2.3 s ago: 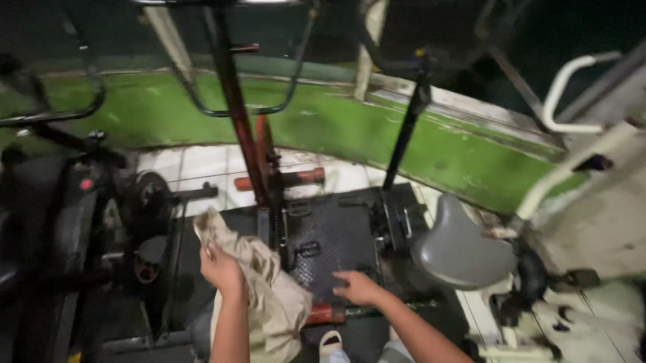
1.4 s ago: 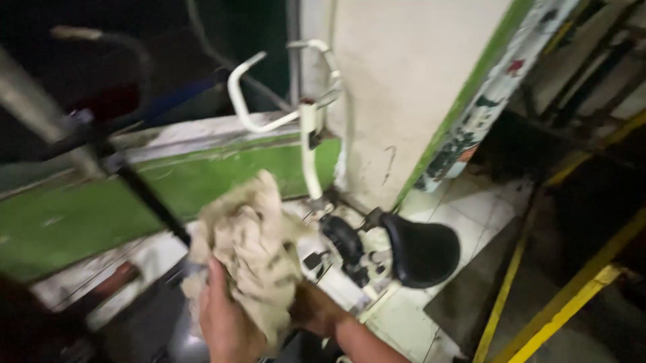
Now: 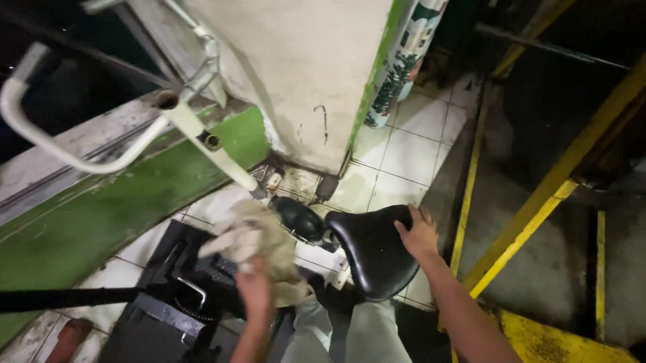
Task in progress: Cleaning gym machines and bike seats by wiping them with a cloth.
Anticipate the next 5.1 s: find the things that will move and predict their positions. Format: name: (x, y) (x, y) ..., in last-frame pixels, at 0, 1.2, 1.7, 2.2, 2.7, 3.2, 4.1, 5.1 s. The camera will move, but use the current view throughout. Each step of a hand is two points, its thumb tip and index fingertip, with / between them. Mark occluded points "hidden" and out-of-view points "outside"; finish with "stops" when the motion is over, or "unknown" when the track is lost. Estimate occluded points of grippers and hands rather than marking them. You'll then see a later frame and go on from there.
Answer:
beige cloth: (254, 248) (358, 228) (349, 225) (353, 222) (353, 222) (351, 220) (344, 236) (374, 225)
left hand: (258, 256)/(261, 255) (390, 232)/(352, 224) (383, 258)/(350, 233) (395, 255)/(347, 226) (395, 254)/(346, 226) (393, 257)/(343, 227) (344, 260)/(332, 244) (394, 233)/(362, 223)
right hand: (398, 224)/(408, 205) (425, 214)/(422, 205) (423, 215)/(420, 206) (424, 213)/(420, 203) stops

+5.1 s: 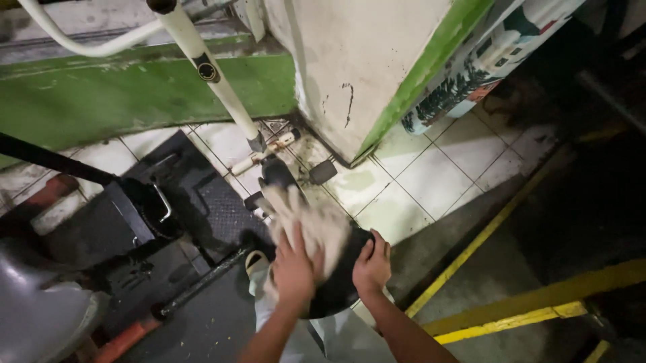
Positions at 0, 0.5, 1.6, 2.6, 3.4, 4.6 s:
beige cloth: (306, 230) (308, 215) (300, 228) (355, 250) (305, 244) (307, 213)
left hand: (322, 249)/(294, 222) (313, 209)/(299, 198) (298, 260)/(275, 239) (274, 266)/(272, 248) (119, 241)/(126, 230) outside
right hand: (369, 240)/(373, 229) (369, 243)/(373, 232) (367, 240)/(371, 230) (364, 234)/(368, 232) (271, 210)/(303, 202) (299, 205)/(310, 203)

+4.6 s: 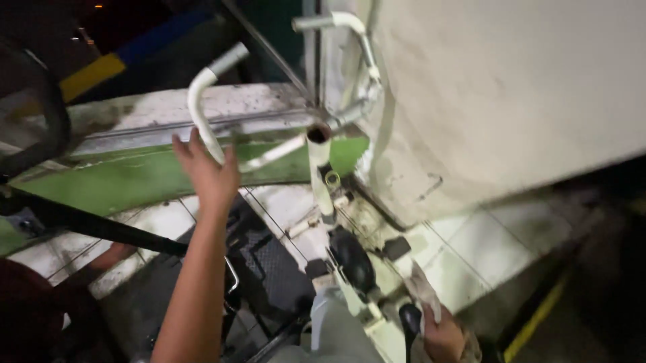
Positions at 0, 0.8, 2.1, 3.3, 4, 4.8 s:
beige cloth: (434, 315) (274, 155) (207, 122) (264, 165) (345, 205) (319, 221)
left hand: (229, 146)/(191, 127) (221, 135)/(198, 97) (169, 84)/(208, 85) (216, 97)/(224, 100) (283, 163)/(285, 131) (309, 174)/(298, 154)
right hand: (427, 307)/(433, 303) (291, 109)/(274, 117) (187, 123)/(199, 116) (284, 171)/(282, 158) (326, 207)/(346, 202) (314, 201)/(339, 180)

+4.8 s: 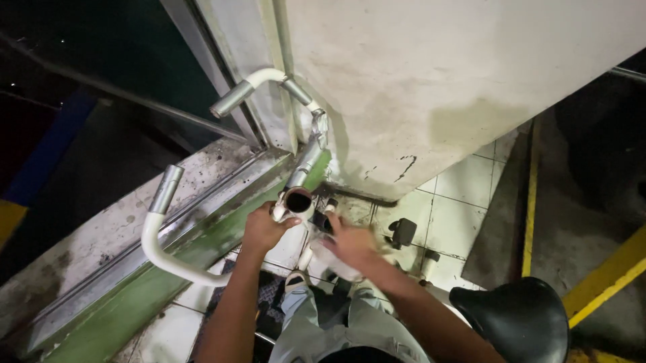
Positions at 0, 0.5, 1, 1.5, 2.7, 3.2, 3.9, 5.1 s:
beige cloth: (336, 259) (337, 257) (327, 252) (344, 228) (323, 230) (319, 223) (319, 228) (351, 227)
right hand: (321, 243)/(330, 208) (318, 232)/(335, 220) (322, 234)/(333, 216) (358, 187)/(358, 178) (315, 216)/(318, 192) (308, 213)/(311, 191) (309, 216)/(314, 188) (314, 225)/(316, 204)

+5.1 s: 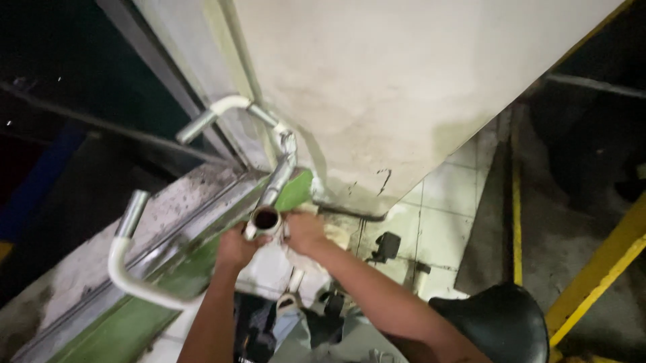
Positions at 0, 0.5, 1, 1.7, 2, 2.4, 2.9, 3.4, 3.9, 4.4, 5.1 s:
beige cloth: (321, 242) (322, 240) (289, 200) (282, 184) (273, 152) (250, 127) (198, 121) (204, 127) (167, 135) (224, 160) (232, 157)
left hand: (271, 240)/(247, 229) (271, 235)/(250, 219) (274, 234)/(246, 212) (277, 235)/(249, 212) (274, 237)/(248, 213) (269, 240)/(254, 229) (266, 240)/(263, 223) (258, 242)/(258, 230) (258, 245)/(256, 229) (254, 242)/(254, 225) (211, 195)/(211, 172)
right hand: (284, 243)/(286, 222) (310, 222)/(317, 196) (299, 169)/(287, 174) (274, 169)/(308, 150) (269, 140)/(284, 101) (244, 125)/(252, 94) (182, 132)/(151, 111) (191, 149)/(181, 136) (168, 153)/(135, 110) (233, 178)/(216, 149) (227, 195)/(235, 158)

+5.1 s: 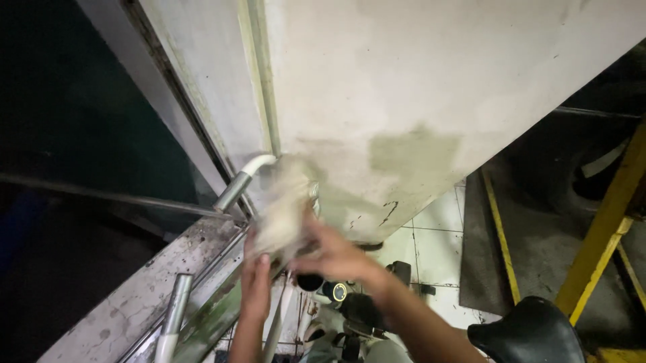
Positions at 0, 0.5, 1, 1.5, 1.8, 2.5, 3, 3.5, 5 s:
beige cloth: (285, 212) (311, 225) (325, 204) (323, 204) (315, 215) (322, 231) (243, 248) (358, 255) (319, 283)
left hand: (264, 254)/(257, 228) (311, 229)/(310, 219) (325, 198)/(318, 196) (313, 196)/(308, 198) (307, 204)/(293, 223) (293, 218)/(310, 235) (253, 263)/(246, 259) (307, 239)/(289, 237) (296, 253)/(297, 251)
right hand: (295, 256)/(293, 214) (315, 257)/(327, 241) (309, 265)/(309, 252) (309, 260)/(307, 253) (308, 262)/(303, 256) (309, 264)/(306, 256) (341, 241)/(339, 230) (367, 244)/(355, 242) (316, 291)/(304, 283)

